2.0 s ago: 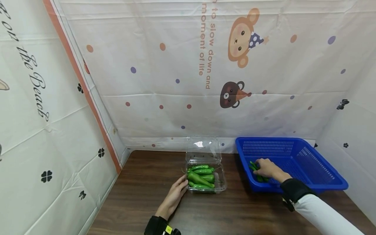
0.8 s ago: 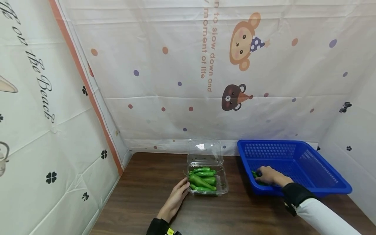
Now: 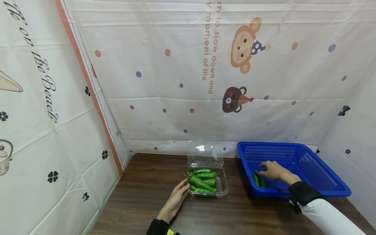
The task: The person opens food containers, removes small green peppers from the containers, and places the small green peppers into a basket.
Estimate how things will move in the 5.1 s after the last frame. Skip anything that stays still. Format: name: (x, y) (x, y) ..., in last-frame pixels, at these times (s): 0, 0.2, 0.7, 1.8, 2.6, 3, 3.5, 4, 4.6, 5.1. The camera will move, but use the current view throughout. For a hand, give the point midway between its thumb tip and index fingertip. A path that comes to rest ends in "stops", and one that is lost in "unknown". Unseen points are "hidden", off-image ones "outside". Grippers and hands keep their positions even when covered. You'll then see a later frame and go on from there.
right hand: (262, 173) (261, 167) (259, 158) (250, 154) (243, 152) (242, 152) (243, 154) (240, 156) (238, 157) (234, 159)

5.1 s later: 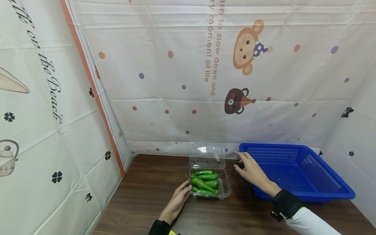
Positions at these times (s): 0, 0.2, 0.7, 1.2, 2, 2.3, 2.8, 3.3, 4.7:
right hand: (236, 160) (235, 161) (233, 164) (233, 163) (226, 161) (224, 160) (222, 161) (220, 164) (216, 167)

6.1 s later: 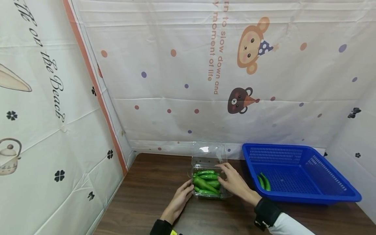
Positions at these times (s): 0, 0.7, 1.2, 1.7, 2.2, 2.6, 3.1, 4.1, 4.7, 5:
right hand: (218, 174) (215, 178) (214, 181) (211, 183) (208, 185) (205, 187) (204, 187) (204, 187) (204, 186) (205, 183)

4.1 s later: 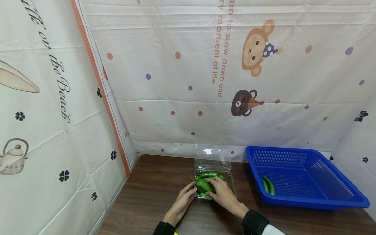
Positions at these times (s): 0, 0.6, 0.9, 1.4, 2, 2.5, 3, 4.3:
large green pepper with long stem: (207, 187) (206, 186) (205, 183) (208, 180) (213, 173) (217, 169) (219, 165) (223, 159)
right hand: (207, 190) (207, 188) (208, 186) (210, 183) (213, 175) (218, 171) (220, 166) (224, 160)

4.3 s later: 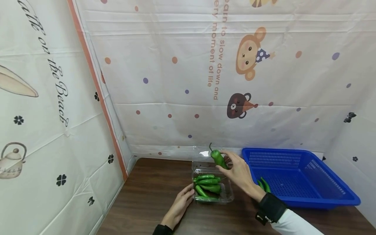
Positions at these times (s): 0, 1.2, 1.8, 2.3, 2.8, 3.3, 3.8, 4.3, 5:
large green pepper with long stem: (220, 160) (231, 154) (241, 151) (247, 149) (254, 150) (258, 152) (263, 152) (268, 156) (270, 160)
right hand: (221, 161) (233, 155) (243, 152) (250, 150) (256, 151) (261, 152) (267, 153) (271, 156) (273, 160)

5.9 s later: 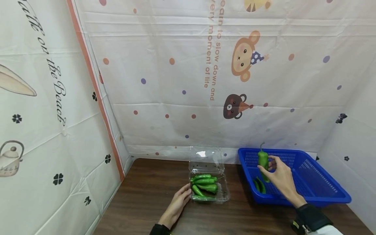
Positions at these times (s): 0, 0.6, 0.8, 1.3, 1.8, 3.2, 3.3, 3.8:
large green pepper with long stem: (264, 164) (263, 168) (263, 169) (263, 171) (261, 173) (260, 178) stops
right hand: (266, 164) (266, 168) (265, 169) (265, 171) (263, 173) (263, 179) stops

